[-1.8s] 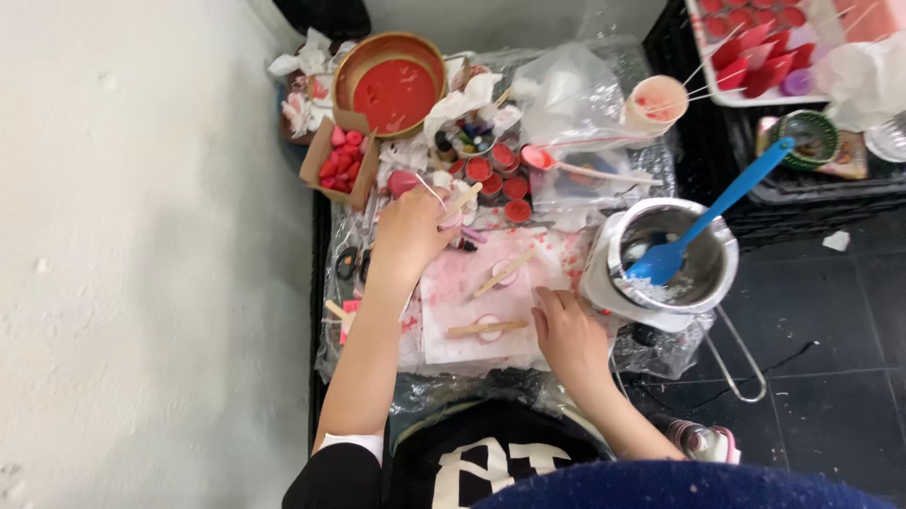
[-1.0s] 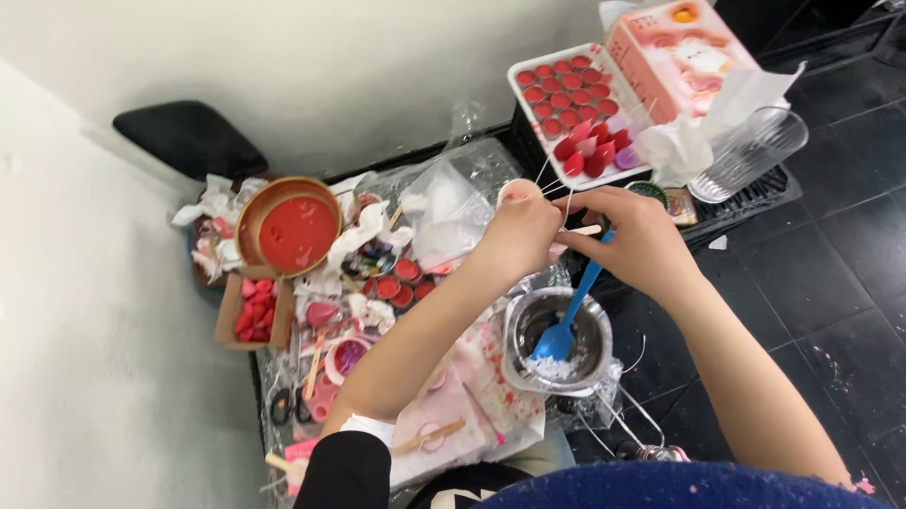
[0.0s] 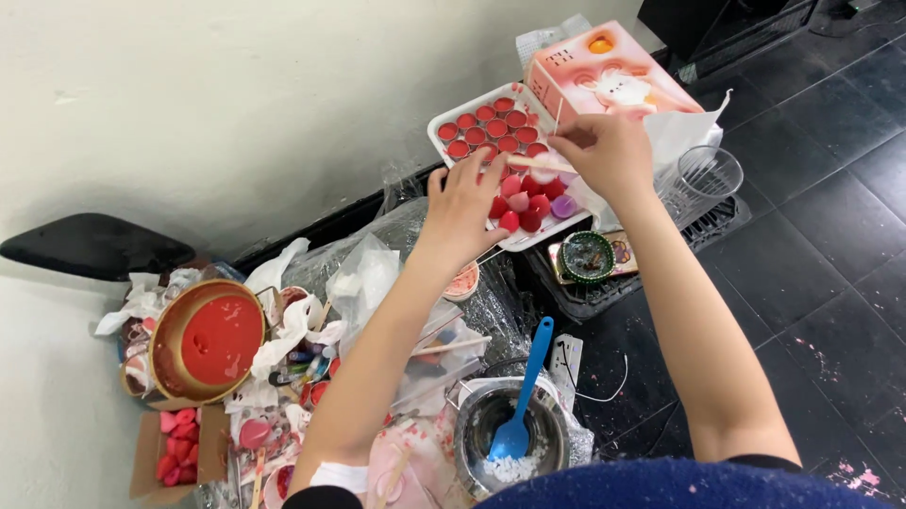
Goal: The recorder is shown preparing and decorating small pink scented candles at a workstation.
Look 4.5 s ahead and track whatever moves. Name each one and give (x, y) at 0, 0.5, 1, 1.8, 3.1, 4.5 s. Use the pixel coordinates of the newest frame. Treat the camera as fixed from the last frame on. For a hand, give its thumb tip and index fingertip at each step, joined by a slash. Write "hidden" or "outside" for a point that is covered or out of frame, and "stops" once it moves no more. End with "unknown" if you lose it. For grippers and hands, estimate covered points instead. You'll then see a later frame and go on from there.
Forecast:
pink candle with wooden wick holder: (545, 168) (523, 147) (525, 148) (503, 227) stops
blue silicone spatula: (527, 392) (527, 392) (527, 392) (527, 392) (562, 443) (556, 458)
left hand: (505, 240)/(502, 156) (485, 259)/(476, 181) (471, 268)/(461, 193) (461, 417)/(445, 375) outside/(475, 397) outside/(474, 396)
right hand: (552, 142)/(561, 135) (527, 126)/(533, 119) (529, 141)/(539, 120) (574, 312)/(580, 296) (566, 434)/(564, 433) (548, 453)/(549, 455)

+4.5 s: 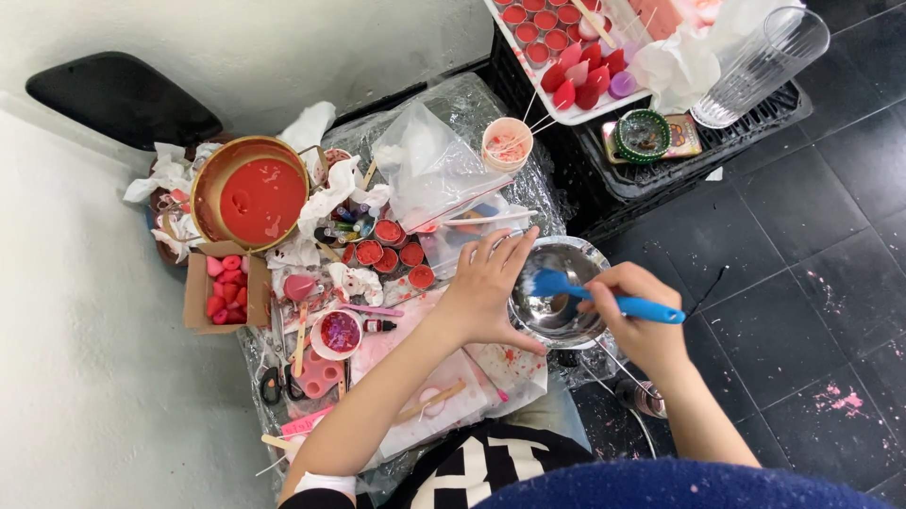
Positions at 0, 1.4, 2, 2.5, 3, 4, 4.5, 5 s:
left hand: (542, 357)/(531, 227) (546, 355)/(541, 222) (546, 360)/(541, 230) (550, 362)/(559, 239) (549, 372)/(521, 239) (411, 419)/(396, 385) (435, 361)/(415, 324) (419, 348)/(408, 318)
right hand: (594, 284)/(594, 286) (613, 273)/(601, 279) (647, 312)/(652, 282) (594, 371)/(597, 367) (560, 353)/(594, 364) (487, 392)/(496, 377) (452, 346)/(454, 329) (458, 351)/(457, 340)

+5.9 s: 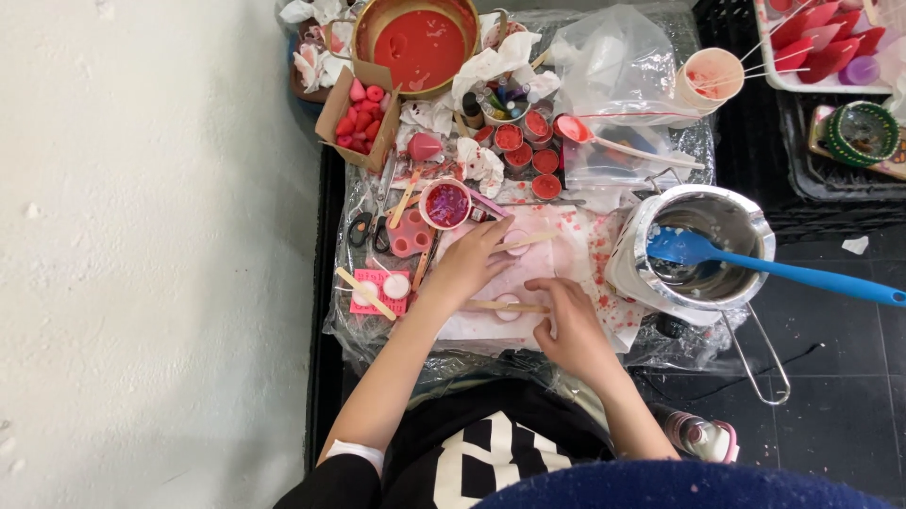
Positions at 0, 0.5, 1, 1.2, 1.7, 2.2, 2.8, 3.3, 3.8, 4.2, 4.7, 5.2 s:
pink candle with wooden wick holder: (507, 307) (513, 292) (518, 290) (521, 284) (535, 267) stops
small pink candle with wick: (396, 287) (396, 287) (396, 287) (396, 287) (396, 287) (408, 284) (480, 294) (485, 293) (480, 286) (473, 285) (469, 276) (455, 283)
left hand: (511, 263)/(512, 218) (479, 300)/(492, 265) (482, 308)/(480, 256) (480, 308)/(467, 251) (418, 304)/(398, 302) (422, 292)/(402, 281) (484, 320)/(490, 271) (485, 314)/(484, 271) (473, 289)/(470, 254) (466, 289)/(468, 253) (480, 286)/(461, 244) (431, 363)/(422, 351)
right hand: (543, 321)/(533, 285) (512, 308)/(521, 274) (521, 302)/(521, 265) (518, 301)/(530, 258) (525, 290)/(555, 242) (523, 305)/(543, 303) (497, 304)/(494, 271) (497, 309)/(505, 279) (500, 304)/(504, 281) (498, 304)/(495, 288) (501, 302)/(509, 296) (486, 297)/(500, 268)

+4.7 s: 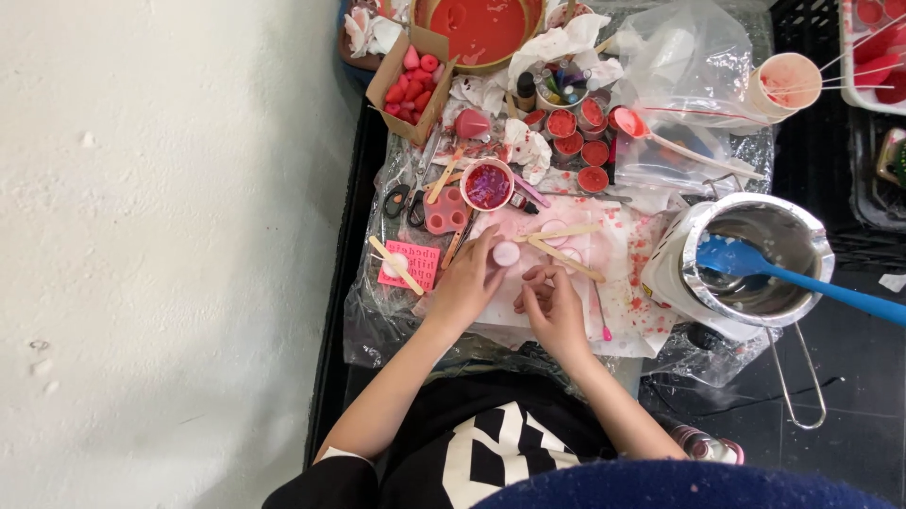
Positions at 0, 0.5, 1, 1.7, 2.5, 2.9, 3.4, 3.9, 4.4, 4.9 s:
small pink candle with wick: (395, 264) (395, 264) (394, 264) (461, 277) (468, 303) (471, 309) (471, 310) stops
wooden wick-holder stick: (396, 264) (396, 264) (390, 267) (451, 278) (459, 302) (464, 304) (466, 307) stops
left hand: (507, 270)/(495, 225) (448, 338)/(440, 326) (406, 278)/(387, 253) (460, 298)/(465, 257) (468, 321)/(474, 290) (472, 322)/(476, 293) (473, 324)/(478, 298) (471, 331)/(479, 304) (475, 332)/(483, 308) (475, 329)/(482, 298)
right hand: (526, 289)/(535, 284) (513, 281)/(531, 255) (510, 293)/(522, 276) (491, 302)/(490, 285) (488, 312)/(485, 291) (490, 315)/(488, 299) (489, 311)/(486, 300) (495, 299)/(494, 296) (491, 319)/(488, 308) (516, 295)/(512, 295)

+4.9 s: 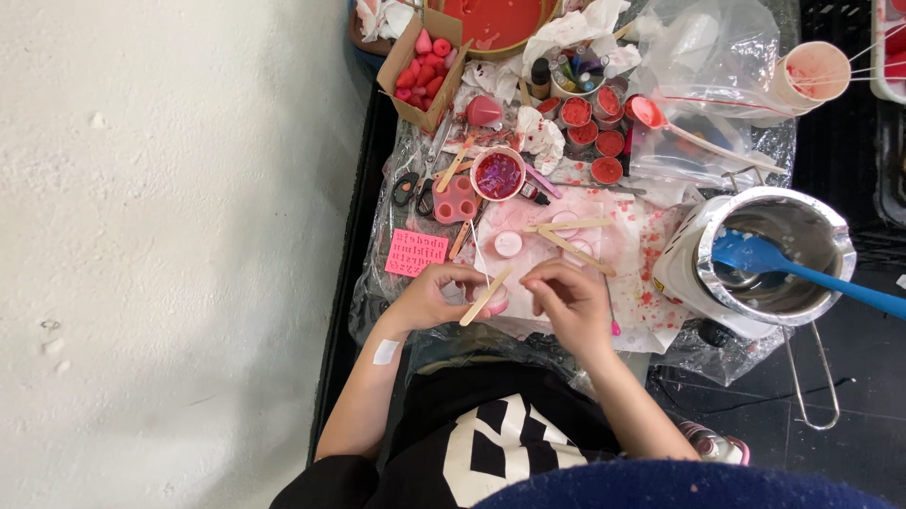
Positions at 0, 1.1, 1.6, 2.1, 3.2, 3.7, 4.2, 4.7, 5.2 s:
small pink candle with wick: (491, 300) (485, 268) (473, 265) (464, 260) (477, 271) (496, 283) (502, 279) (484, 285) (484, 281)
wooden wick-holder stick: (484, 296) (492, 269) (465, 257) (460, 249) (469, 260) (489, 273) (497, 269) (480, 277) (470, 271)
thin pink-handled craft tool: (614, 322) (614, 322) hidden hidden hidden hidden (587, 285) hidden hidden
left hand: (486, 317)/(494, 286) (492, 289)/(480, 253) (467, 265)/(490, 250) (444, 248)/(485, 245) (457, 265)/(496, 259) (480, 285)/(506, 271) (487, 286)/(509, 265) (470, 286)/(498, 271) (467, 283)/(499, 268)
right hand: (530, 284)/(525, 284) (744, 262)/(750, 266) (585, 295)/(591, 288) (605, 302)/(617, 294) (502, 331)/(536, 326) (514, 291)/(549, 323) (520, 291)/(556, 299) (516, 281)/(546, 294) (512, 272)/(550, 305)

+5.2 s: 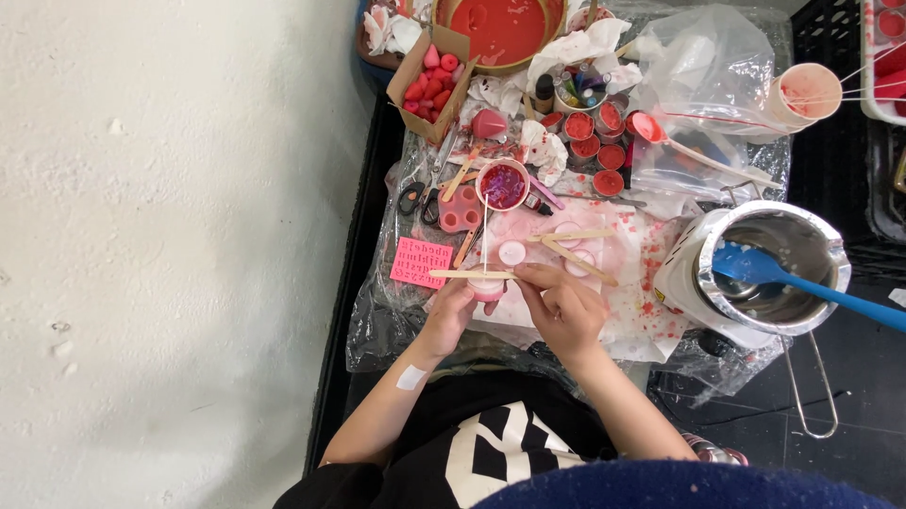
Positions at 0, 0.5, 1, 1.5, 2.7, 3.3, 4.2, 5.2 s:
small pink candle with wick: (487, 286) (486, 290) (464, 279) (452, 261) (495, 293) (497, 294) (503, 292) (508, 289)
wooden wick-holder stick: (477, 274) (499, 259) (582, 237) (516, 277) stops
thin pink-handled craft tool: hidden hidden (626, 301) (541, 289) (526, 296) (522, 295) hidden (527, 304)
left hand: (471, 288)/(501, 273) (472, 290)/(504, 288) (471, 300)/(465, 264) (465, 280)/(451, 242) (501, 314)/(503, 269) (498, 303)/(505, 285) (507, 305)/(510, 279) (512, 307)/(509, 273)
right hand: (517, 276)/(554, 308) (543, 266)/(578, 300) (600, 269)/(617, 294) (530, 298)/(554, 299) (540, 296)/(537, 284) (551, 301)/(536, 289) (541, 298)/(536, 289) (541, 307)/(534, 297)

